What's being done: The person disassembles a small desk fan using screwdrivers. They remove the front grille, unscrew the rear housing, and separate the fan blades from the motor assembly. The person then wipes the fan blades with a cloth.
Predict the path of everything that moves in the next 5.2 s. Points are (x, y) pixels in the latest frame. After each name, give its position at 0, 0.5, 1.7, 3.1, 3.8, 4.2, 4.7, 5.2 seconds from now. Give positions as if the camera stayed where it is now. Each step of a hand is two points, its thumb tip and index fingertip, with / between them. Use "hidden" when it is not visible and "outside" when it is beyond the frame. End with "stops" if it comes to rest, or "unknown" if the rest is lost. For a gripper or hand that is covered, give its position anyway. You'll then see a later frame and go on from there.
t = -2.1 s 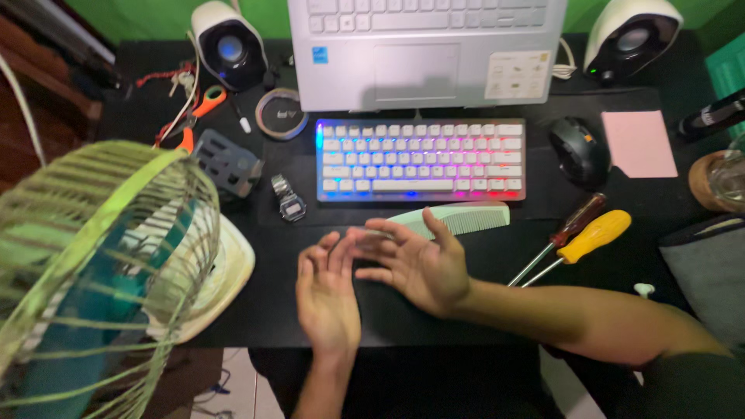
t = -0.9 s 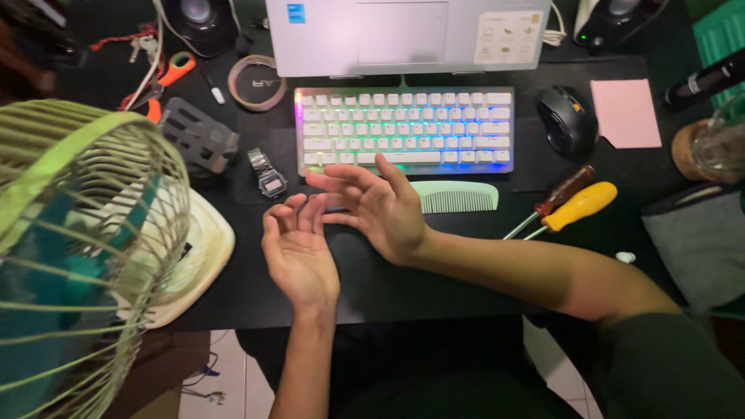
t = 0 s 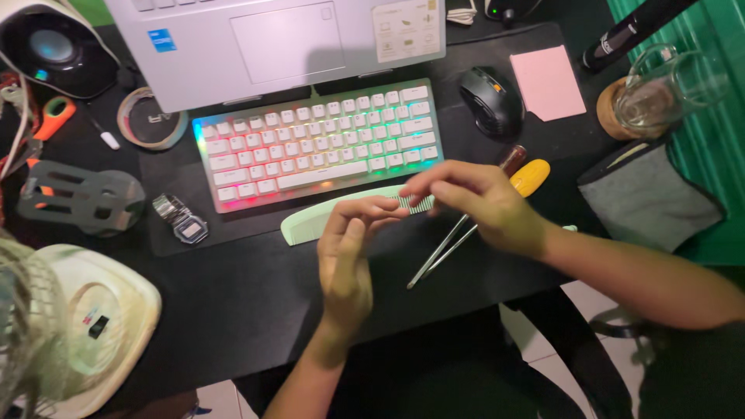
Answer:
yellow-handled screwdriver: (520, 186) (485, 220) (496, 208) (282, 246) (232, 280) (214, 299) (247, 283) (268, 248)
small desk fan with teal blades: (41, 332) (41, 332) (41, 332) outside outside outside outside outside
left hand: (355, 221)/(381, 210) (364, 221)/(388, 212) (245, 246)/(275, 237) unknown
right hand: (439, 187)/(413, 191) (476, 220)/(463, 208) (502, 227)/(480, 209) (252, 358)/(213, 317) (194, 383)/(146, 349) (163, 397)/(117, 367) (200, 411)/(142, 362) (205, 412)/(147, 344)

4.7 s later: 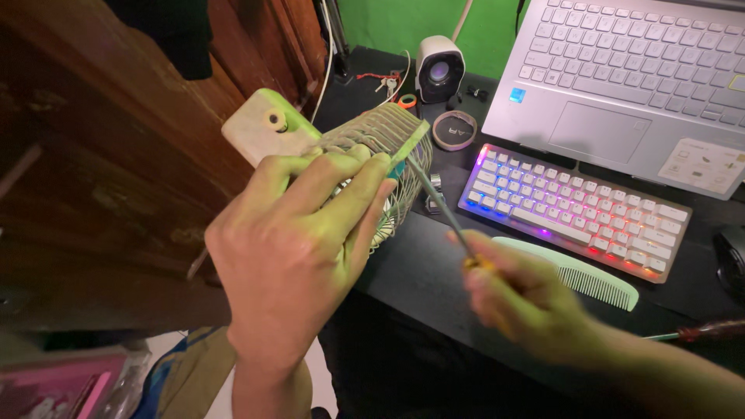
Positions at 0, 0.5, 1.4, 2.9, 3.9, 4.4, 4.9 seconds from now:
yellow-handled screwdriver: (470, 258) (501, 247) (497, 181) (521, 148) (506, 172) (507, 173) (496, 152)
small desk fan with teal blades: (343, 163) (333, 163) (327, 161) (324, 184) (328, 180) (327, 178) (315, 173)
left hand: (385, 187)/(383, 162) (379, 179)/(371, 159) (374, 182)/(362, 164) (396, 239)/(389, 183) (392, 231)/(388, 186) (392, 228)/(388, 184) (381, 223)/(379, 183)
right hand: (483, 283)/(456, 244) (486, 285)/(480, 233) (533, 241)/(509, 177) (572, 174)/(531, 149) (527, 208)/(512, 173) (526, 207)/(512, 171) (525, 163)/(508, 155)

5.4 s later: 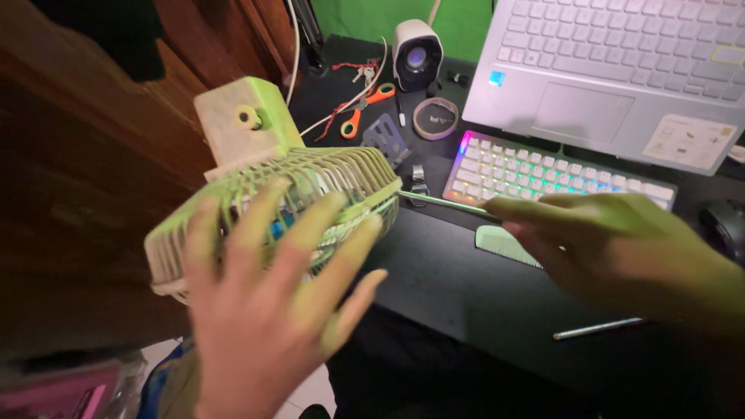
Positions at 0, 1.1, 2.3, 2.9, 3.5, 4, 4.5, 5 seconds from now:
yellow-handled screwdriver: (483, 212) (478, 241) (443, 195) (452, 217) (408, 284) (436, 271) (440, 260) (434, 258)
small desk fan with teal blades: (270, 192) (277, 186) (271, 175) (264, 172) (262, 169) (265, 170) (275, 166) (259, 163)
round white wire front fan grille: (332, 247) (238, 273) (256, 251) (258, 250) (257, 247) (260, 247) (266, 237) (264, 233)
left hand: (372, 268)/(365, 222) (358, 226)/(366, 179) (370, 216)/(370, 168) (363, 221)/(364, 174) (366, 227)/(370, 174) (369, 220)/(374, 175) (376, 245)/(392, 217) (273, 275)/(288, 221)
right hand: (512, 239)/(486, 212) (463, 227)/(443, 240) (452, 207)/(443, 187) (438, 215)/(431, 203) (405, 245)/(387, 262) (423, 235)/(408, 256) (424, 225)/(408, 242) (422, 229)/(408, 248)

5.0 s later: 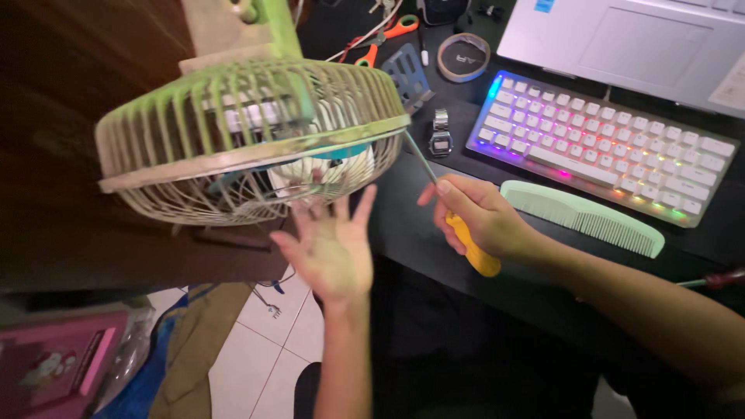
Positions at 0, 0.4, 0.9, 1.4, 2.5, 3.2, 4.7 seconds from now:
yellow-handled screwdriver: (454, 219) (449, 223) (430, 173) (432, 188) (436, 220) (455, 229) (453, 178)
small desk fan with teal blades: (250, 111) (254, 120) (257, 138) (259, 146) (273, 135) (255, 143) (262, 123)
round white wire front fan grille: (262, 192) (270, 201) (273, 227) (278, 238) (296, 229) (286, 221) (286, 221)
left hand: (274, 239)/(290, 178) (323, 204)/(284, 176) (324, 206)/(294, 187) (343, 211)/(310, 192) (322, 202)/(354, 170) (281, 301)/(237, 287) (266, 180)/(251, 168)
right hand: (442, 186)/(424, 207) (438, 191)/(421, 208) (434, 185)/(428, 190) (438, 193)/(422, 213) (418, 188)/(405, 208) (446, 197)/(436, 227) (472, 218)/(477, 178)

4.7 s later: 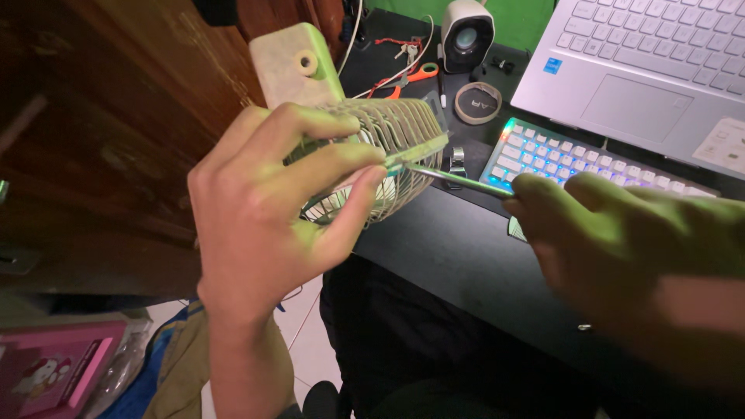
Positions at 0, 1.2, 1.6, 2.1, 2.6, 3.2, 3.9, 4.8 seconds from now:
yellow-handled screwdriver: (498, 193) (485, 170) (478, 172) (457, 176) (421, 179) (428, 185) (440, 238) (430, 249)
small desk fan with teal blades: (332, 134) (314, 151) (301, 150) (286, 152) (287, 147) (286, 143) (283, 131) (276, 144)
round white wire front fan grille: (390, 196) (334, 212) (289, 226) (311, 221) (310, 218) (301, 207) (292, 200) (282, 222)
left hand: (373, 168)/(370, 156) (393, 229)/(382, 182) (401, 211)/(411, 160) (412, 204)/(416, 158) (407, 200)/(413, 158) (401, 204)/(405, 168) (329, 211)/(352, 168) (333, 219)/(352, 183)
right hand: (512, 227)/(518, 195) (483, 189)/(484, 178) (486, 190)/(494, 186) (458, 186)/(477, 190) (421, 182)/(426, 196) (431, 195)/(427, 216) (426, 195)/(408, 216) (421, 203)/(406, 223)

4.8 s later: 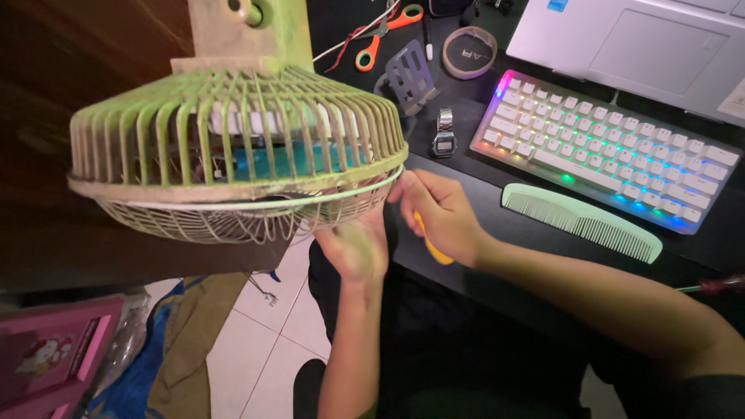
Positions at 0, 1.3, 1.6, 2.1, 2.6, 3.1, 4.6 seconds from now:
yellow-handled screwdriver: (424, 230) (431, 240) (420, 243) (413, 257) (442, 248) (477, 236) (491, 199)
small desk fan with teal blades: (242, 122) (260, 124) (284, 101) (293, 113) (280, 121) (279, 126) (301, 113)
round white wire front fan grille: (250, 219) (266, 221) (289, 192) (294, 211) (284, 216) (282, 225) (327, 207)
left hand: (309, 208)/(329, 163) (285, 202)/(294, 175) (313, 195)/(295, 163) (322, 200)/(315, 185) (307, 201)/(313, 184) (312, 203)/(310, 189) (344, 200)/(385, 166)
right hand: (410, 180)/(395, 202) (404, 191)/(398, 214) (403, 183)/(400, 213) (399, 206)/(397, 215) (438, 190)/(451, 200) (404, 194)/(387, 186) (407, 192)/(404, 178)

